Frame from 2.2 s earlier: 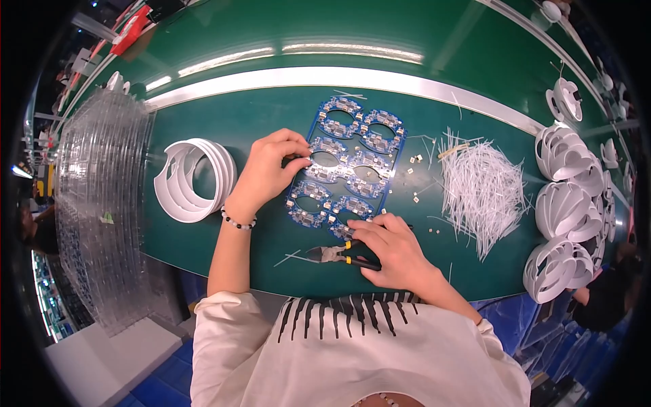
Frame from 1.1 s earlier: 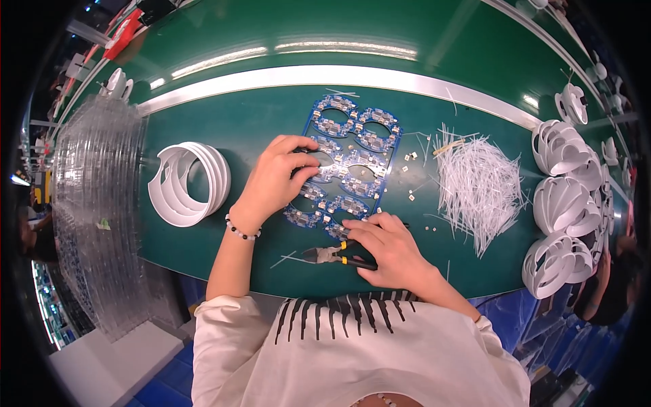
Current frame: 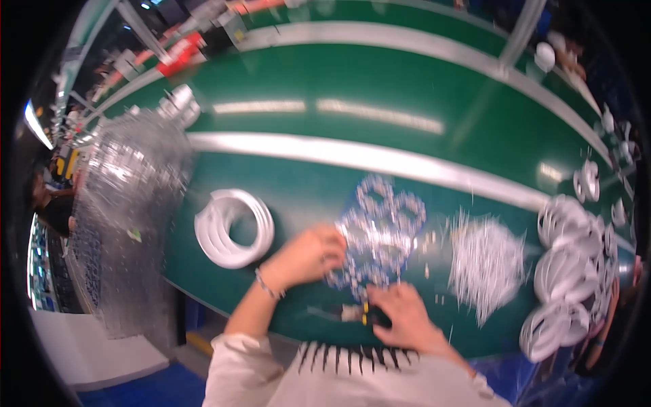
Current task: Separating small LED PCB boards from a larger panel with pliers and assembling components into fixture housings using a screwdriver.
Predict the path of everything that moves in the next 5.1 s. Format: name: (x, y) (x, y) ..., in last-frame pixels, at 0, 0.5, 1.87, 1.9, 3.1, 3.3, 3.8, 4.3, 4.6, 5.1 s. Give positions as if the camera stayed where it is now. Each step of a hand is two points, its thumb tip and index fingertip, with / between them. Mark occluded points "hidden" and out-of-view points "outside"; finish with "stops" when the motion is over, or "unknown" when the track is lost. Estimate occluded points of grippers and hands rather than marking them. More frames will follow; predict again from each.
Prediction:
left hand: (339, 265)/(338, 260) (351, 251)/(353, 247) (322, 266)/(325, 259) (323, 265)/(325, 260) (328, 263)/(330, 260) (326, 266)/(329, 260) (326, 263)/(327, 257) (326, 268)/(329, 262) (326, 267)/(329, 264) (322, 269)/(324, 262)

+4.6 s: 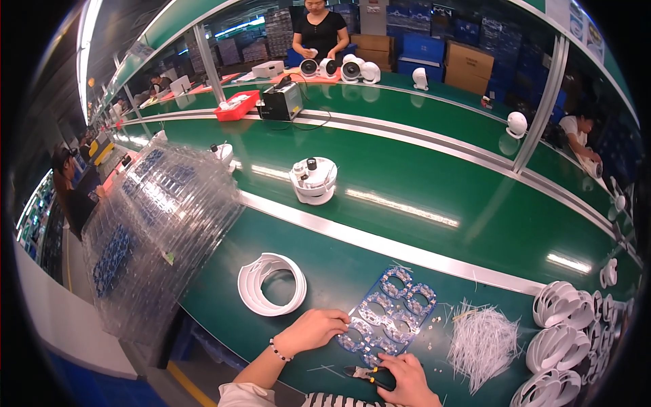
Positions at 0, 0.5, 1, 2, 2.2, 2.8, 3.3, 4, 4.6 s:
left hand: (341, 332)/(344, 330) (337, 333)/(340, 328) (344, 334)/(345, 330) (344, 324)/(348, 318) (344, 322)/(345, 320) (376, 344)/(381, 336) (358, 344)/(362, 339) (375, 342)/(383, 337) (367, 344)/(372, 340)

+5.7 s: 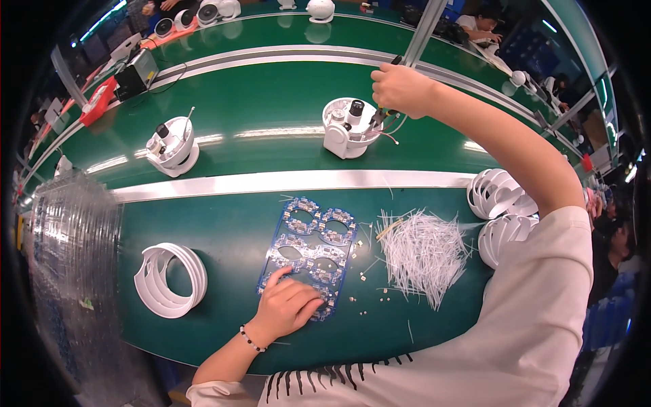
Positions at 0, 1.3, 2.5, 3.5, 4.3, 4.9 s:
black and yellow cutting pliers: (380, 114) (430, 88) (435, 104) (316, 100) (346, 116) (356, 98)
right hand: (404, 100)/(396, 98) (455, 86)/(446, 77) (434, 116)/(437, 117) (337, 107)/(339, 89) (369, 112)/(358, 99) (378, 94)/(371, 87)

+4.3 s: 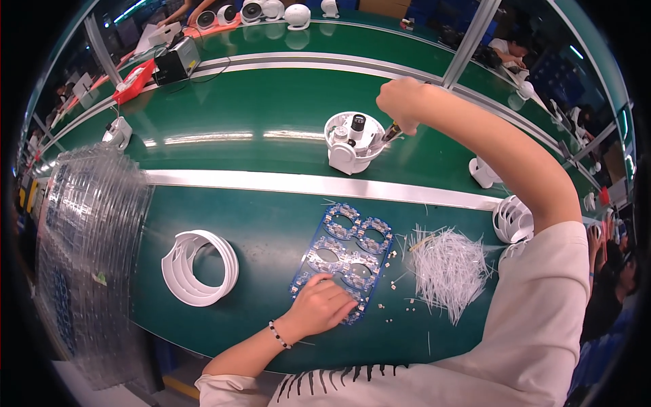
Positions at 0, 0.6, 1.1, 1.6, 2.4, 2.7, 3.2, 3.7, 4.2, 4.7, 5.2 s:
black and yellow cutting pliers: (393, 131) (402, 115) (411, 121) (425, 118) (426, 128) (451, 122) (480, 279) (369, 279) (391, 270) (365, 285) (359, 285)
left hand: (353, 303)/(348, 301) (350, 302)/(346, 301) (347, 302)/(343, 301) (344, 300)/(342, 300) (344, 299)/(341, 299) (344, 297)/(339, 297) (324, 301)/(330, 294) (328, 305)/(327, 301) (372, 333)/(387, 316) (318, 283)/(317, 280) (340, 308)/(346, 305)
right hand: (414, 130)/(405, 116) (423, 113)/(416, 106) (423, 118)/(418, 109) (442, 121)/(438, 111) (438, 143)/(431, 130) (461, 135)/(457, 122) (462, 302)/(471, 277) (365, 302)/(361, 284) (381, 292)/(375, 270) (335, 268)/(329, 254) (330, 271)/(323, 255)

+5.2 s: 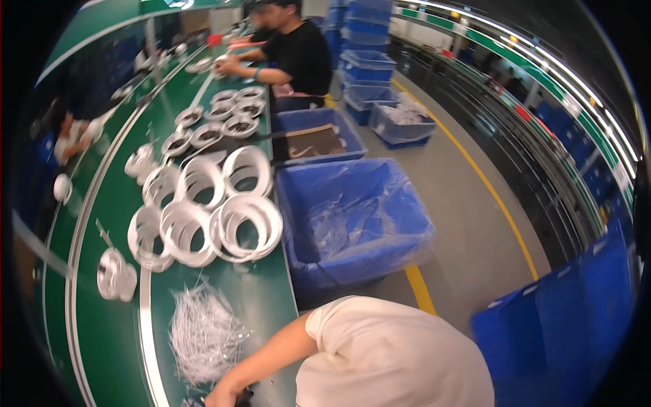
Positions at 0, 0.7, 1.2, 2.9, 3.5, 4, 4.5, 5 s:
black and yellow cutting pliers: (244, 397) (210, 401) (210, 400) (210, 398) (184, 376) (157, 367) (147, 385) (150, 387)
right hand: outside outside (229, 406)/(222, 406) outside/(213, 406) (203, 387)/(188, 381) (177, 378)/(153, 369) (167, 397)/(141, 382) (168, 395)/(145, 386)

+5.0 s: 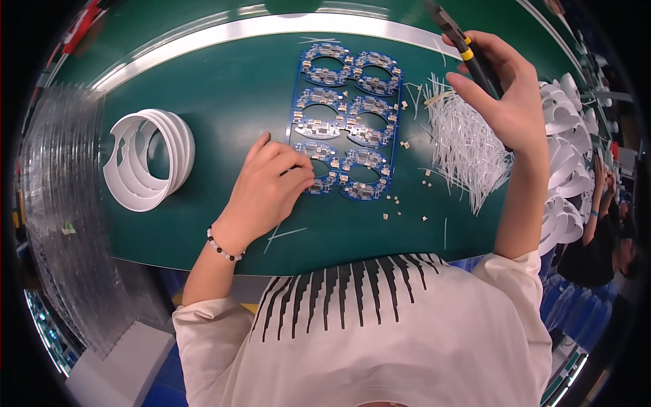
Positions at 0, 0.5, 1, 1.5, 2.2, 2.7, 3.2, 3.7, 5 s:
black and yellow cutting pliers: (465, 51) (469, 56) (486, 24) outside outside outside (485, 92) (393, 196) (380, 241)
left hand: (307, 186)/(307, 181) (368, 223)/(380, 214) (366, 184)/(371, 179) (415, 219)/(408, 212) (406, 221)/(393, 216) (402, 219)/(391, 213) (366, 103)/(370, 87) (311, 22)/(302, 17) (299, 96)/(270, 80)
right hand: (453, 77)/(458, 40) (458, 87)/(470, 50) (479, 46)/(489, 25) (471, 11)/outside outside outside (470, 110)/(484, 76) (391, 220)/(407, 185) (392, 255)/(391, 227)

